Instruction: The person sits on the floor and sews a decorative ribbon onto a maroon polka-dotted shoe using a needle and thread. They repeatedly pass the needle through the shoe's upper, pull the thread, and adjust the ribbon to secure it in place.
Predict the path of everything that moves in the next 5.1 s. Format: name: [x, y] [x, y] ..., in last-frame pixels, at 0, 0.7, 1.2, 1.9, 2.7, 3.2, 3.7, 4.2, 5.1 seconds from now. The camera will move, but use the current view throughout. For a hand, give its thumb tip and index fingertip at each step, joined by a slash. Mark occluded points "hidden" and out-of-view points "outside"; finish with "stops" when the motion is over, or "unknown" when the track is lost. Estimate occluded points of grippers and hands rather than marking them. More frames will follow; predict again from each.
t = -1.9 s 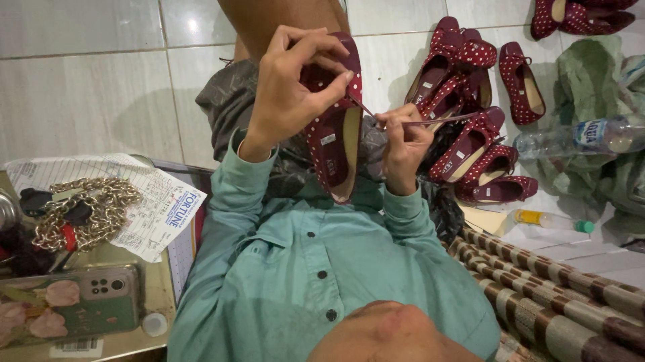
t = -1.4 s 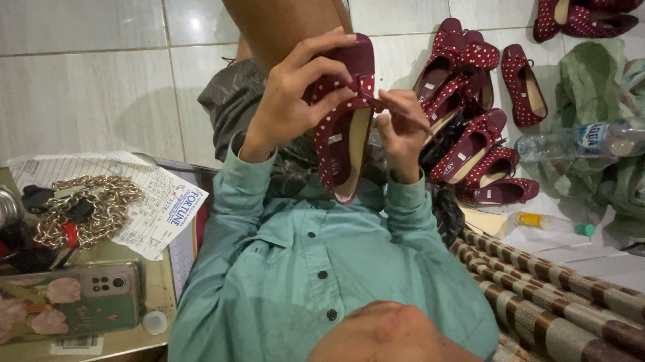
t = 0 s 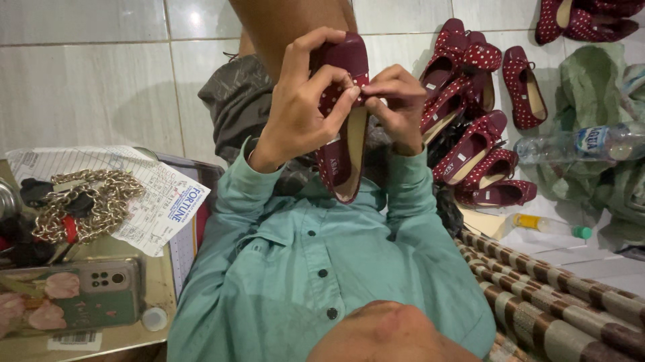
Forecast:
thin maroon ribbon: [361, 90] [366, 94] [358, 91] [366, 90] [370, 102] [372, 98] [378, 104] [377, 98] [353, 88]
left hand: [355, 90]/[343, 83] [354, 96]/[343, 87] [352, 92]/[344, 86] [353, 95]/[344, 87] [338, 79]/[338, 62] [346, 80]/[350, 73] [335, 80]/[343, 75] [345, 86]/[340, 70] [343, 74]/[341, 64]
right hand: [365, 100]/[367, 88] [376, 89]/[365, 96] [359, 86]/[372, 85] [367, 88]/[362, 99] [366, 97]/[376, 109] [368, 91]/[377, 105] [373, 96]/[383, 111] [415, 99]/[407, 86] [354, 94]/[365, 82]

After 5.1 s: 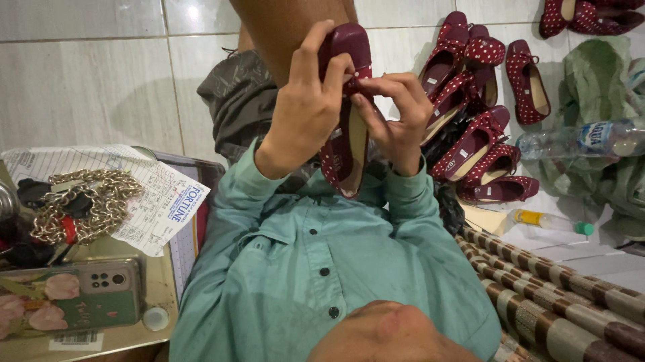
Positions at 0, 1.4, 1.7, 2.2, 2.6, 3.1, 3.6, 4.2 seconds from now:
thin maroon ribbon: [356, 85] [373, 98] [371, 92] [382, 80] [380, 91] [384, 101] [383, 96] [373, 87]
left hand: [346, 71]/[344, 61] [345, 69]/[339, 58] [340, 74]/[331, 70] [348, 87]/[339, 79] [350, 89]/[342, 79] [351, 90]/[343, 79] [349, 92]/[344, 81] [344, 88]/[337, 83]
right hand: [357, 92]/[368, 79] [453, 118]/[446, 118] [409, 97]/[386, 85] [426, 52]/[427, 28] [426, 62]/[460, 26] [415, 73]/[412, 62] [413, 93]/[411, 80] [389, 89]/[391, 75]

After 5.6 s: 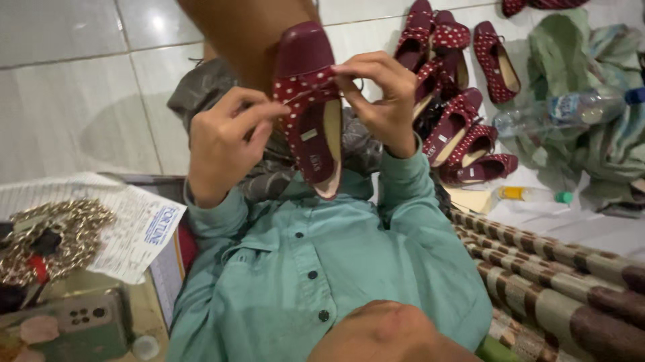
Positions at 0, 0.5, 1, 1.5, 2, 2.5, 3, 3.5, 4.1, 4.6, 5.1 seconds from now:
left hand: [270, 119]/[282, 106] [277, 140]/[292, 122] [271, 132]/[288, 120] [303, 145]/[302, 140] [291, 124]/[286, 121] [299, 137]/[277, 140] [289, 147]/[292, 142] [288, 144]/[286, 134] [291, 110]/[285, 99] [305, 103]/[304, 93] [310, 101]/[297, 86]
right hand: [340, 77]/[339, 65] [353, 65]/[348, 55] [348, 64]/[343, 71] [342, 68]/[337, 76] [343, 68]/[342, 62] [340, 73]/[336, 70] [338, 73]/[335, 72] [342, 69]/[337, 67] [331, 85]/[332, 77] stops

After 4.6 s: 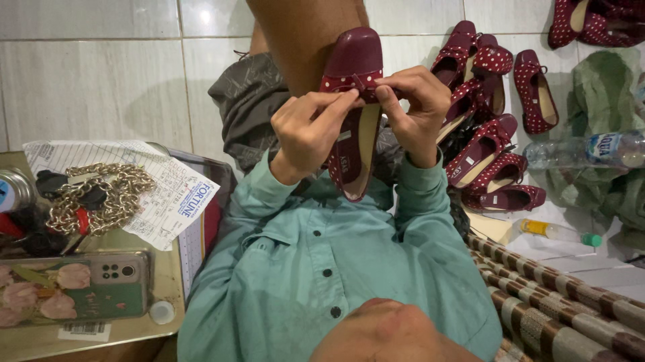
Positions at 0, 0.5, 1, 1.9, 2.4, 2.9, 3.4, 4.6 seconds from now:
left hand: [350, 102]/[351, 92] [355, 101]/[346, 84] [353, 94]/[340, 69] [354, 89]/[350, 83] [330, 106]/[347, 88] [337, 106]/[314, 64] [339, 97]/[321, 56] [347, 90]/[337, 59]

